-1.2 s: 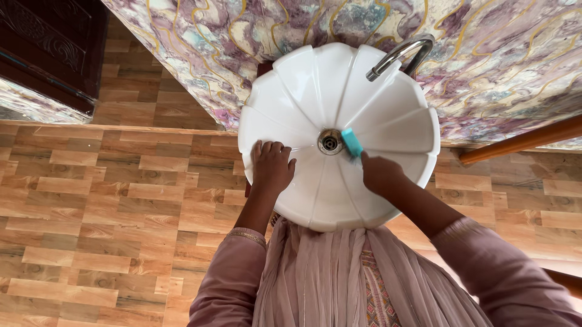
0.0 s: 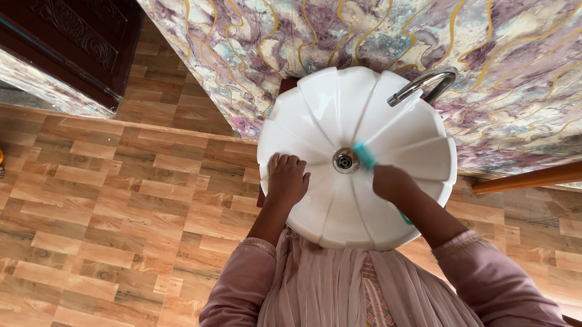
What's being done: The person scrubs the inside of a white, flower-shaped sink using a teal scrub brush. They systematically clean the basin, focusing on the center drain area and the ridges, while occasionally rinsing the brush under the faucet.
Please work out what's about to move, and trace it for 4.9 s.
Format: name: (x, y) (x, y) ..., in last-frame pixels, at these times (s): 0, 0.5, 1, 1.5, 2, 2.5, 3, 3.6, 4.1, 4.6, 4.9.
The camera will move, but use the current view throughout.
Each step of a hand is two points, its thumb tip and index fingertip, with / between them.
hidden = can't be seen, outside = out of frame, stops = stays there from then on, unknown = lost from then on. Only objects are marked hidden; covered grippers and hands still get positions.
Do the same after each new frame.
teal scrub brush: (379, 178) (369, 187) (368, 187) (354, 187) (320, 188) (323, 178) (323, 167) (372, 113) (319, 178) (373, 168) (386, 143)
left hand: (308, 174)/(303, 165) (306, 175)/(301, 166) (306, 176)/(300, 167) (303, 165)/(293, 146) (287, 167)/(259, 142) (289, 166)/(263, 143) (291, 163)/(266, 140) (295, 163)/(270, 141) (297, 164)/(274, 142) (302, 162)/(284, 140) (304, 163)/(286, 142)
right hand: (366, 187)/(365, 183) (357, 191)/(351, 185) (359, 185)/(356, 180) (347, 189)/(341, 175) (314, 189)/(308, 175) (318, 179)/(313, 168) (317, 163)/(313, 152) (367, 113)/(367, 112) (323, 182)/(315, 176) (376, 177)/(373, 167) (378, 153)/(378, 141)

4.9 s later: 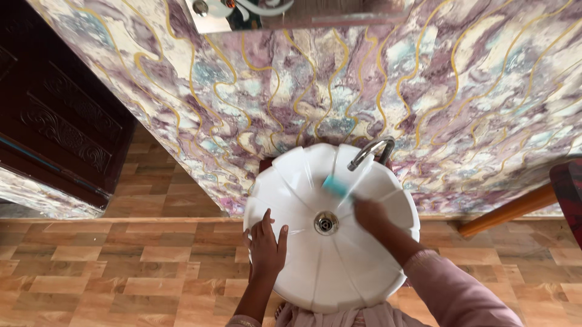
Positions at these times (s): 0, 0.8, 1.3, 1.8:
teal scrub brush: (356, 201) (344, 201) (333, 192) (340, 189)
right hand: (351, 210)/(350, 200) (336, 202)/(340, 207) (327, 187)/(326, 197) (335, 183)/(335, 191)

